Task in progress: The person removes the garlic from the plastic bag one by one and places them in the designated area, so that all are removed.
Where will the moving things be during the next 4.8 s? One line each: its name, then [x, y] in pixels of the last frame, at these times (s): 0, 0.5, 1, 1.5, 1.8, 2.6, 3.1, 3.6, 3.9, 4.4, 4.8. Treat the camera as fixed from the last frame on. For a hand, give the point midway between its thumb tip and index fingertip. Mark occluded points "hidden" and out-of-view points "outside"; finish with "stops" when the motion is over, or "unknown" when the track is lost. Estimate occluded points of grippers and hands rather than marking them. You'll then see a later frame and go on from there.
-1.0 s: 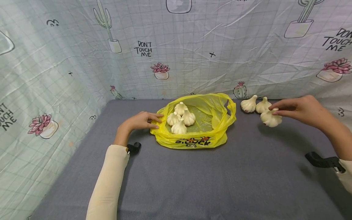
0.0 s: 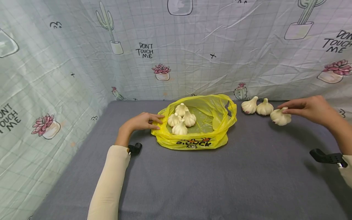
white garlic bulb: [281, 117] [284, 114] [285, 112] [282, 110] stops
right hand: [283, 110] [286, 106] [286, 104] [283, 101] [283, 101] [277, 95] [248, 106] [223, 112] [210, 113] [194, 109] [190, 108]

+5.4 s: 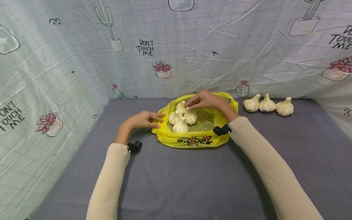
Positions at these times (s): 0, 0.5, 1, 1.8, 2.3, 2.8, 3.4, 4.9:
white garlic bulb: [190, 117] [190, 118] [191, 119] [197, 119] [202, 119] [208, 119] [216, 119] [239, 118]
right hand: [186, 109] [185, 111] [187, 112] [193, 113] [199, 112] [205, 113] [215, 112] [239, 112]

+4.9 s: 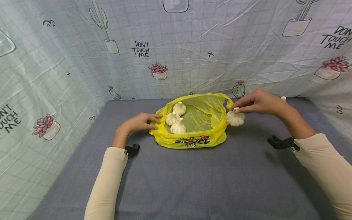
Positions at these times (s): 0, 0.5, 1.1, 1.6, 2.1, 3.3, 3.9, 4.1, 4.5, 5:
white garlic bulb: [235, 118] [242, 118] [246, 116] stops
right hand: [235, 112] [242, 112] [247, 110] [247, 109] [246, 107] [246, 107] [237, 101] [230, 102] [216, 104] [192, 114]

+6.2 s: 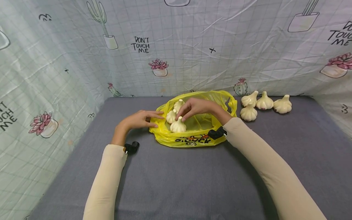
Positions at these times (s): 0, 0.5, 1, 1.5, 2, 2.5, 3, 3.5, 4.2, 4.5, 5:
white garlic bulb: [178, 126] [178, 126] [178, 126] [184, 122] [200, 120] [217, 116] [227, 116] [234, 115] [245, 113] [246, 114] [248, 114]
right hand: [178, 120] [176, 120] [175, 120] [183, 115] [200, 113] [218, 108] [228, 109] [235, 108] [245, 106] [248, 107] [252, 106]

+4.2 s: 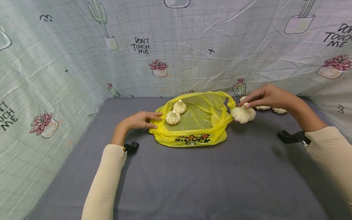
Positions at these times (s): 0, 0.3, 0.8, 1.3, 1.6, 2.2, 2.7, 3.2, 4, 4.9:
white garlic bulb: [243, 114] [245, 115] [246, 114] [250, 114] [257, 114] [264, 115] [268, 116] [268, 116] [267, 115] [264, 116]
right hand: [243, 106] [246, 107] [250, 106] [255, 106] [262, 107] [268, 107] [271, 108] [271, 108] [270, 108] [266, 103]

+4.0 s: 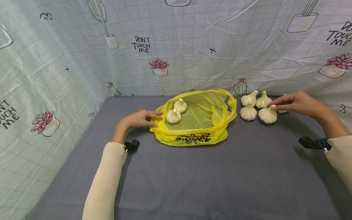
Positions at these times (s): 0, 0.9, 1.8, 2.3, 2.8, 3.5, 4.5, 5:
right hand: [271, 107] [267, 103] [230, 104] [210, 105] [196, 104] [184, 102] [178, 102] [183, 104]

